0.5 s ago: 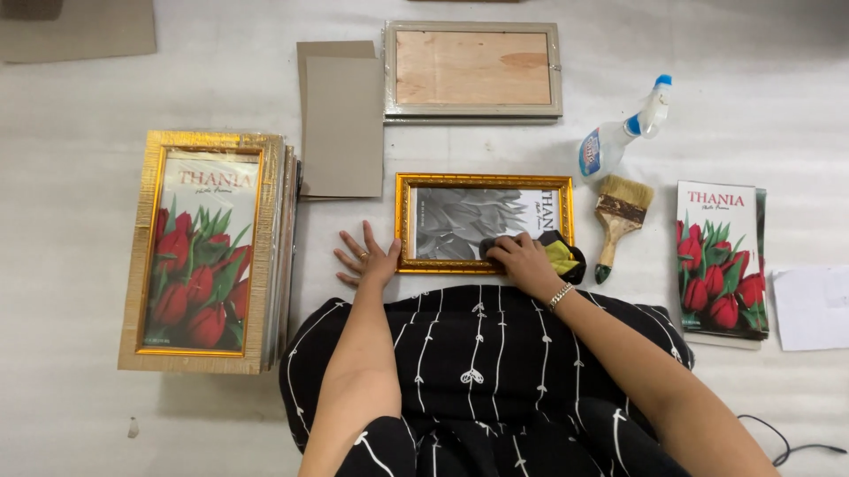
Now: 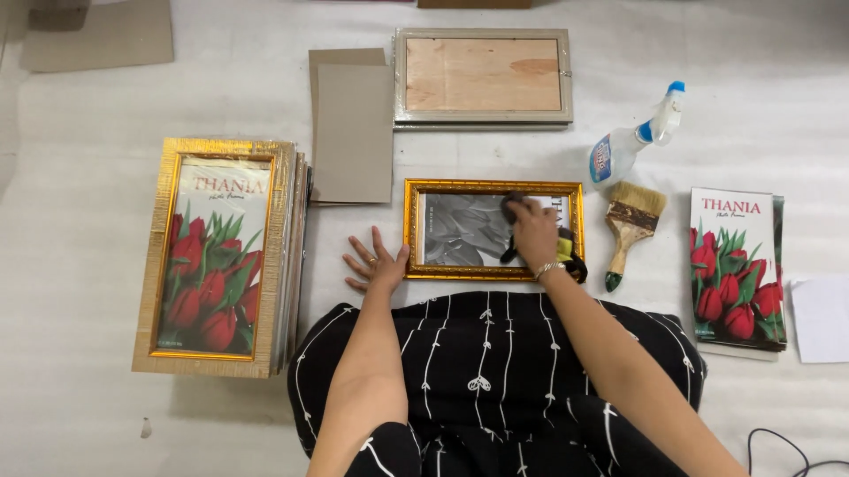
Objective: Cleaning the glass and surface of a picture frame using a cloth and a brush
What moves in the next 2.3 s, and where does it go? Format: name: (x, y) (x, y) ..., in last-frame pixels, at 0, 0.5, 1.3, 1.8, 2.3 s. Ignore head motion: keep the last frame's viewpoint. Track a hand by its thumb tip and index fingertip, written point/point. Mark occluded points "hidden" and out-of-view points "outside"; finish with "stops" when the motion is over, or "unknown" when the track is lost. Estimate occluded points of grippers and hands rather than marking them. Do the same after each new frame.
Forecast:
black and yellow cloth: (557, 248) (549, 235) (523, 229) (496, 238) (487, 254)
right hand: (520, 219)/(508, 206) (503, 216)/(493, 202) (476, 211)/(460, 198) (445, 231)/(431, 228) (438, 262)/(423, 259)

